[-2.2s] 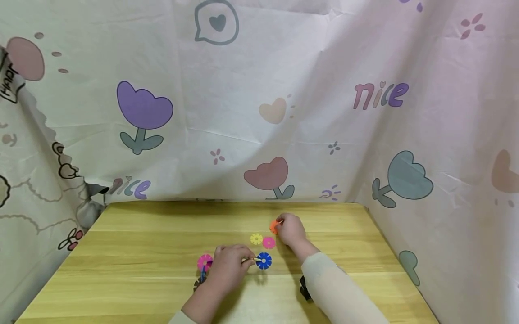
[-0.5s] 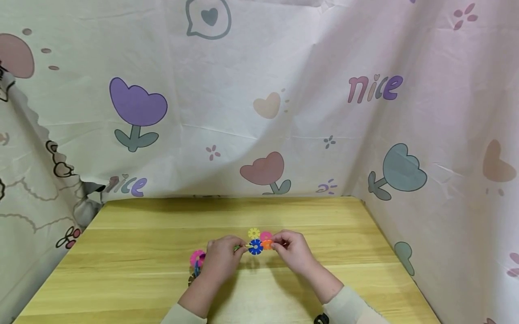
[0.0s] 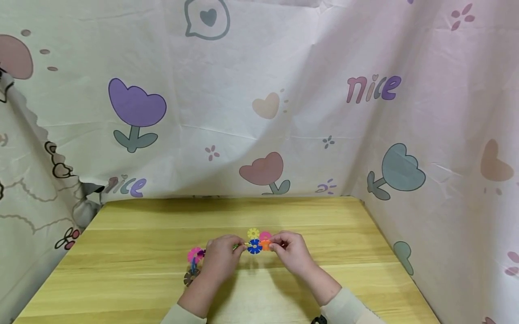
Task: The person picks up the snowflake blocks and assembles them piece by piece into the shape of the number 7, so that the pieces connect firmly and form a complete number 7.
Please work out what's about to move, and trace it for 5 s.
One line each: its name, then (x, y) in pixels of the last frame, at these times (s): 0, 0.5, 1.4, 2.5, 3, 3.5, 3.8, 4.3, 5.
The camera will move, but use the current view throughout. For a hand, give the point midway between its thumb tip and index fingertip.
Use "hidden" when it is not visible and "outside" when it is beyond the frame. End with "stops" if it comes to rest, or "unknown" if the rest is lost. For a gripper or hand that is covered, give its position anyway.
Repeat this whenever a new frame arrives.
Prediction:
multicolored snowflake block chain: (214, 253) (212, 253) (205, 250) (200, 256) (200, 257) (200, 258) (200, 257) (199, 256) (202, 252)
orange snowflake block: (265, 245) (265, 245) (257, 246) (252, 250) stops
pink snowflake block: (265, 236) (265, 236) (265, 236) (265, 236) (266, 236) (268, 236) (270, 236) (267, 244) (263, 249)

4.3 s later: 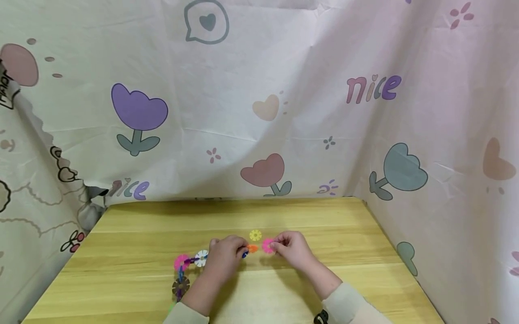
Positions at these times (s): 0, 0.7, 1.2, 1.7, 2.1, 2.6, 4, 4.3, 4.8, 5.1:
pink snowflake block: (268, 246) (265, 251) (265, 250) (264, 250) (261, 249) (257, 248) stops
yellow snowflake block: (255, 235) (255, 235) (255, 235) (255, 235) (255, 235) (255, 235) (259, 233) (261, 235) (268, 241) (268, 245)
right hand: (267, 249) (262, 252) (262, 252) (261, 251) (258, 249) (260, 227) (254, 236) (260, 235) (267, 242) (268, 247)

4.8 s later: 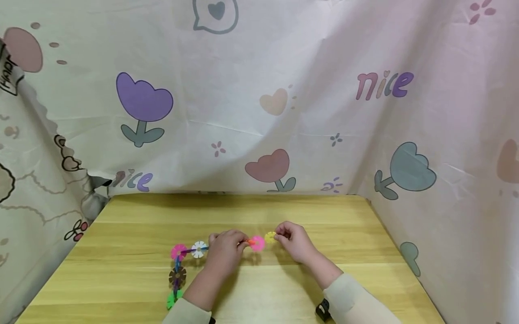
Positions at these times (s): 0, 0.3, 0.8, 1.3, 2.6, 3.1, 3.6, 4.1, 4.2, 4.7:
multicolored snowflake block chain: (200, 249) (199, 250) (201, 250) (201, 248) (208, 242) (215, 239) (226, 239) (231, 240) (235, 240) (246, 234)
orange snowflake block: (251, 242) (250, 243) (252, 242) (253, 242) (261, 248) (264, 252) (269, 252) hidden hidden hidden
pink snowflake block: (258, 243) (257, 243) (258, 243) (260, 242) (265, 253) (269, 259) (276, 260) (280, 271) (281, 274) (285, 287)
yellow snowflake block: (271, 237) (271, 240) (270, 242) (271, 241) hidden hidden hidden hidden hidden (295, 296)
left hand: (243, 247) (243, 246) (244, 246) (247, 246) (252, 251) (252, 247) (232, 242) (236, 244) (240, 246) (228, 233)
right hand: (270, 238) (271, 243) (268, 246) (268, 246) (258, 253) (262, 256) (268, 259) (260, 261) (258, 260) (263, 263)

